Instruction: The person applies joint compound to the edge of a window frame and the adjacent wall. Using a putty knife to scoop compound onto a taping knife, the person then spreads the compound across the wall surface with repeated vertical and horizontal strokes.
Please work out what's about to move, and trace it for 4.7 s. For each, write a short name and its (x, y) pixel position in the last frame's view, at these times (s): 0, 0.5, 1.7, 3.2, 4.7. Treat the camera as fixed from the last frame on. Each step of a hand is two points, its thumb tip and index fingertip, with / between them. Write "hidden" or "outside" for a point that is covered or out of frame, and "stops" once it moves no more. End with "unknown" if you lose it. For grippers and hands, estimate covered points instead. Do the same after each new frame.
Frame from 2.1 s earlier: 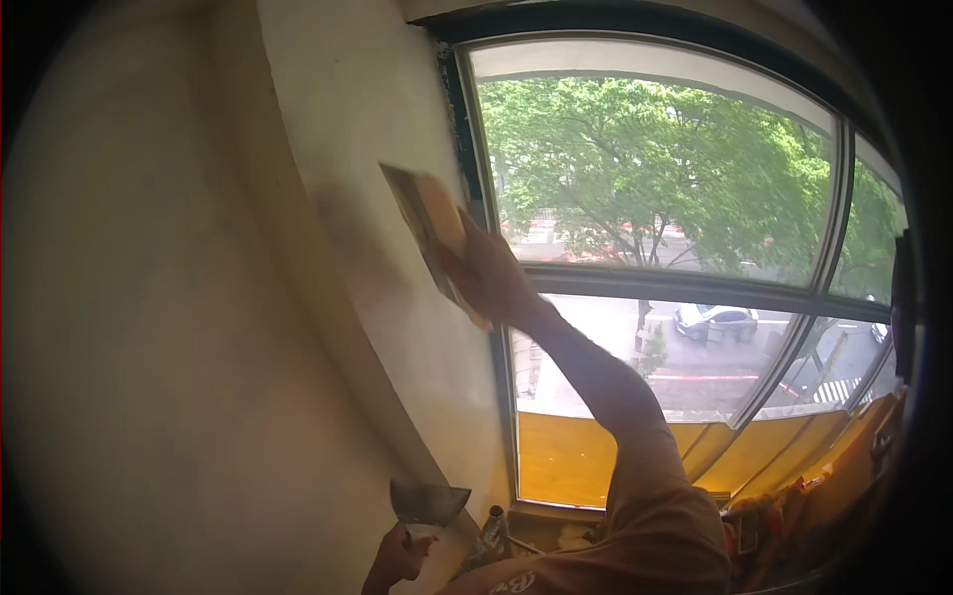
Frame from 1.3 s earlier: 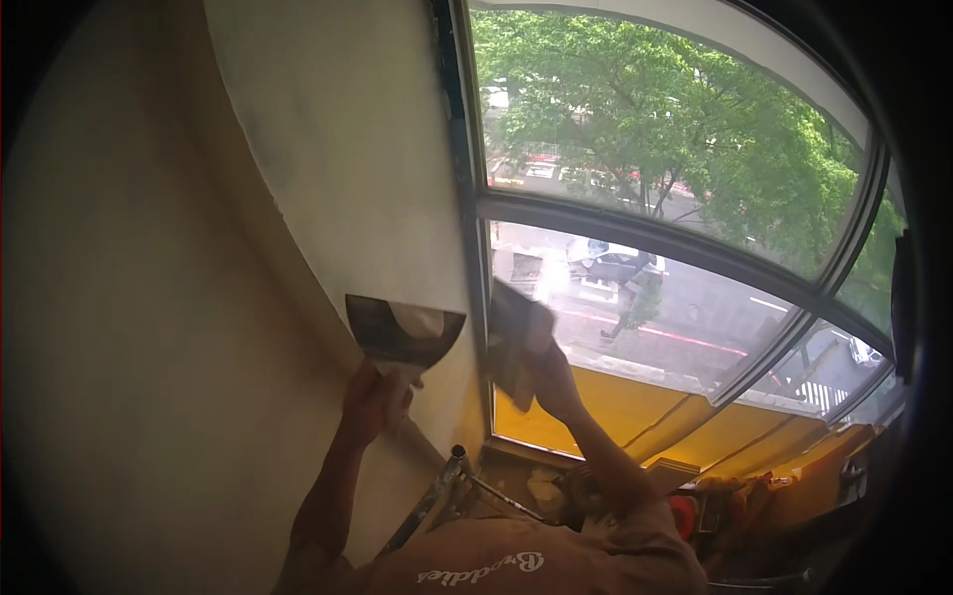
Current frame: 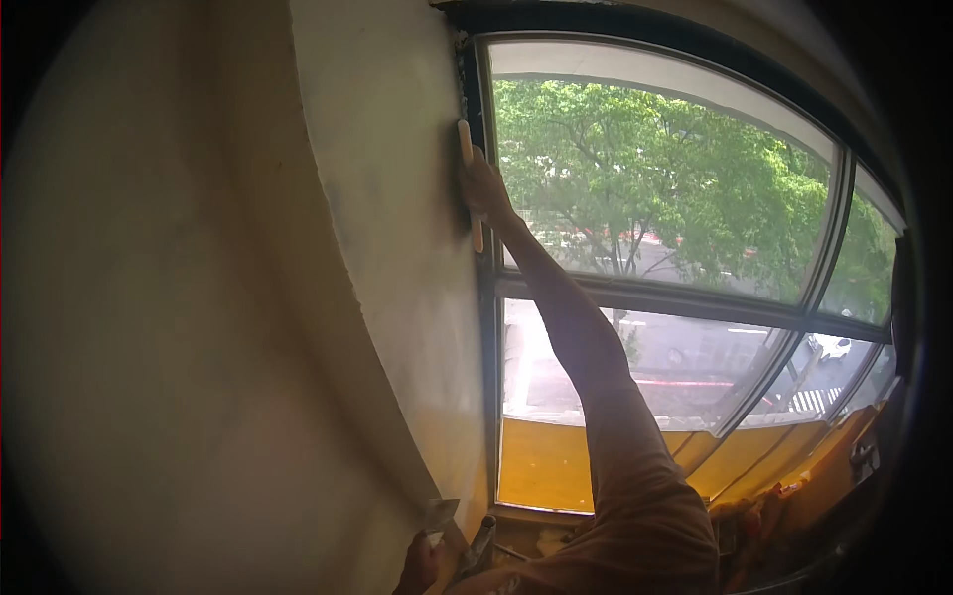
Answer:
wide rectangular taping knife with pale grip: (469, 186) (459, 429) (452, 213) (514, 512) (442, 350)
metal putty knife with flared blade: (438, 522) (434, 514) (395, 538) (485, 492) (404, 561)
left hand: (440, 540)/(429, 532) (419, 532)/(426, 527) (386, 556)/(395, 547) (484, 500)/(481, 481) (410, 575)/(401, 575)
right hand: (449, 168)/(458, 141) (472, 456)/(432, 404) (447, 189)/(452, 167) (548, 478)/(522, 473) (434, 309)/(435, 320)

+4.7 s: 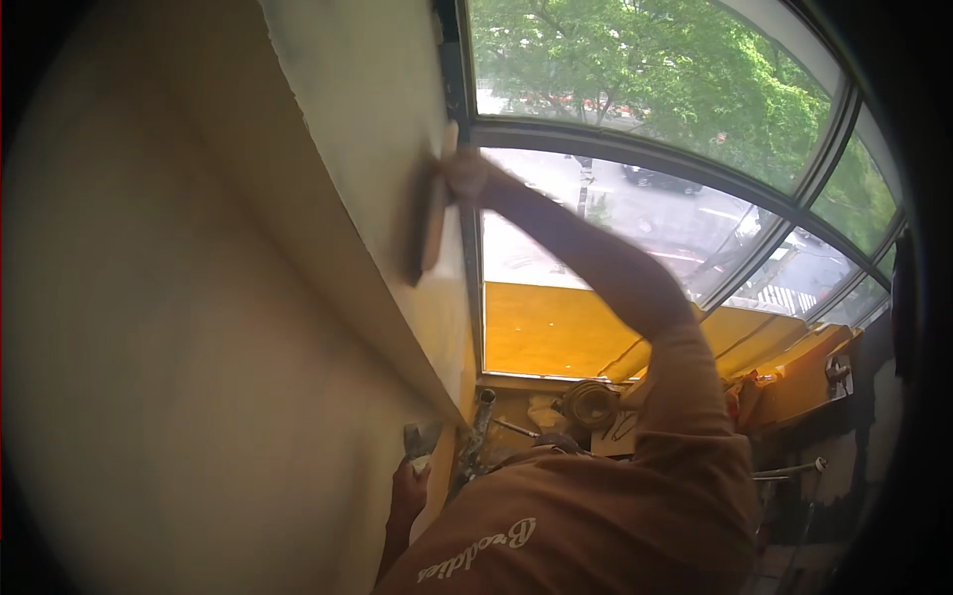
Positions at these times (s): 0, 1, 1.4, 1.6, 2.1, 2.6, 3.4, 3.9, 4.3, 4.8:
wide rectangular taping knife with pale grip: (436, 205) (458, 348) (445, 319) (442, 272) outside (580, 228) (574, 294) (587, 275) outside outside
metal putty knife with flared blade: (420, 448) (420, 488) (413, 467) (409, 453) (417, 433) (494, 356) (505, 327) (477, 307) (457, 389) (435, 418)
left hand: (428, 463)/(419, 464) (434, 506)/(428, 509) (428, 485)/(420, 490) (427, 472)/(419, 471) (423, 452)/(421, 451) (477, 380)/(493, 389) (512, 360)/(514, 355) (472, 339)/(470, 309) (467, 414)/(455, 401) (445, 448)/(429, 435)
right hand: (424, 160)/(425, 173) (455, 324)/(452, 321) (442, 288)/(436, 291) (435, 224)/(430, 236) outside (611, 253)/(597, 230) (592, 303)/(579, 281) (620, 237)/(595, 208) outside outside

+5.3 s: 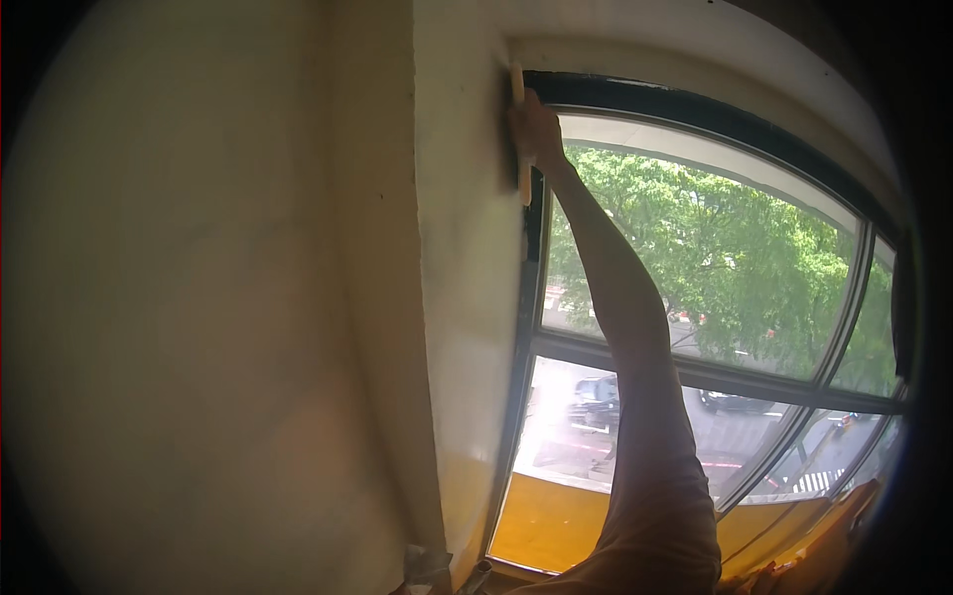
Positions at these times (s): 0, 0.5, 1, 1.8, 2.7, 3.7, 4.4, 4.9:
wide rectangular taping knife with pale grip: (518, 132) (538, 120) (532, 134) (545, 487) (545, 181) (420, 454) (500, 569) (496, 548)
metal putty knife with flared blade: (424, 568) (422, 566) (420, 563) (469, 503) (430, 575) (395, 539) (469, 525) outside
right hand: (511, 105)/(524, 94) (532, 95)/(545, 82) (537, 117)/(555, 97) (559, 496)/(546, 471) (541, 151)/(549, 147) (467, 486)/(430, 440) (539, 542)/(513, 533) (510, 535)/(502, 513)

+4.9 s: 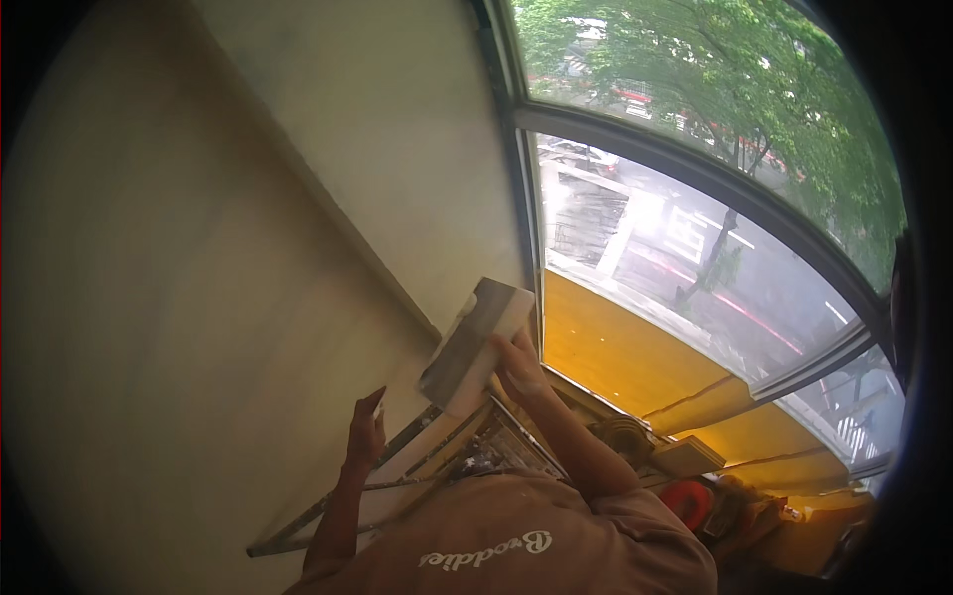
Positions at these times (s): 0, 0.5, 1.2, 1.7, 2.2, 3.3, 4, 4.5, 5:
wide rectangular taping knife with pale grip: (476, 347) (432, 310) (307, 156) (447, 310) (404, 162) (411, 322) hidden outside (437, 283)
metal putty knife with flared blade: (380, 406) (392, 402) (397, 368) (379, 368) (413, 362) (403, 306) (368, 364) (352, 382) (355, 402)
left hand: (382, 407)/(382, 387) (390, 415)/(386, 404) (410, 389)/(409, 381) (389, 391)/(388, 383) (420, 386)/(420, 380) (395, 346)/(411, 336) (362, 390)/(374, 372) (350, 405)/(360, 390) (349, 423)/(360, 411)
right hand: (489, 333)/(491, 308) (445, 288)/(445, 267) (326, 85)/(324, 97) (451, 284)/(467, 272) (393, 115)/(401, 128) (458, 335)/(402, 326) unknown

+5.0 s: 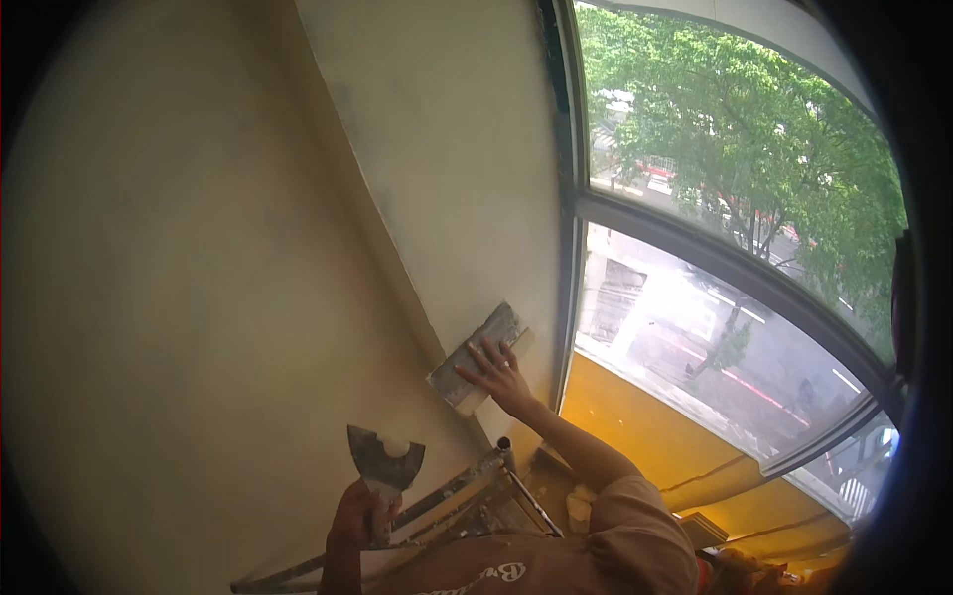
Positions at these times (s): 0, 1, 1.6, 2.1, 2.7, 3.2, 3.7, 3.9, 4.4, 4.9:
wide rectangular taping knife with pale grip: (479, 358) (565, 428) (541, 410) outside (485, 116) (529, 353) (570, 401) (575, 397) (548, 419) (547, 34)
metal putty knife with flared blade: (384, 469) (493, 420) (490, 376) (450, 420) (443, 426) (451, 443) (516, 398) (522, 400) (530, 372) (452, 420)
left hand: (377, 489)/(388, 477) (477, 438)/(484, 442) (463, 401)/(488, 373) (452, 446)/(454, 443) (443, 452)/(449, 450) (441, 454)/(448, 455) (503, 407)/(510, 413) (511, 414)/(515, 418) (515, 389)/(527, 358) (445, 436)/(440, 421)
right hand: (494, 375)/(459, 363) (570, 446)/(557, 410) (584, 402)/(565, 383) outside (510, 143)/(473, 106) (533, 367)/(518, 342) (569, 413)/(563, 385) (583, 410)/(573, 385) (588, 411)/(574, 390) (571, 73)/(565, 36)

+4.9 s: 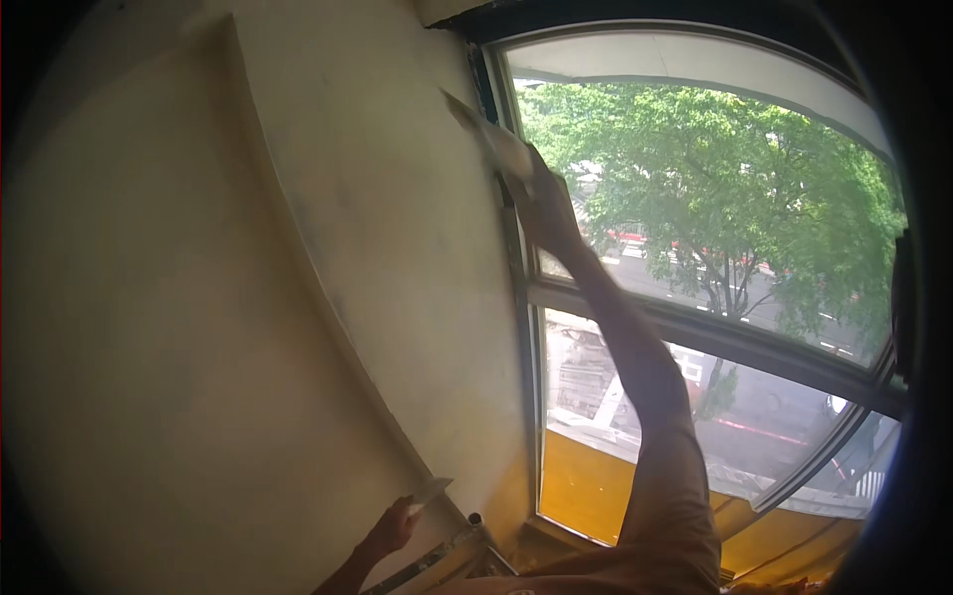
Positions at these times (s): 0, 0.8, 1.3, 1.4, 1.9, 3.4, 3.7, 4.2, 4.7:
wide rectangular taping knife with pale grip: (491, 141) (419, 96) (483, 323) (494, 349) (543, 387) (574, 365) (496, 82) (476, 37) (492, 26)
metal putty knife with flared blade: (426, 495) (413, 512) (417, 512) (426, 507) (478, 429) (481, 448) (474, 444) (481, 446) (484, 452)
left hand: (419, 510)/(414, 496) (409, 528)/(395, 533) (415, 530)/(410, 537) (423, 525)/(424, 529) (465, 445)/(474, 446) (470, 461)/(469, 449) (476, 464)/(484, 466) (481, 472)/(491, 474) (483, 476)/(493, 478)
right hand: (512, 176)/(507, 141) (442, 111)/(412, 79) (504, 336)/(475, 314) (518, 357)/(489, 335) (546, 414)/(541, 399) (603, 378)/(603, 345) (526, 111)/(516, 81) (490, 55)/(486, 34) (497, 50)/(489, 26)

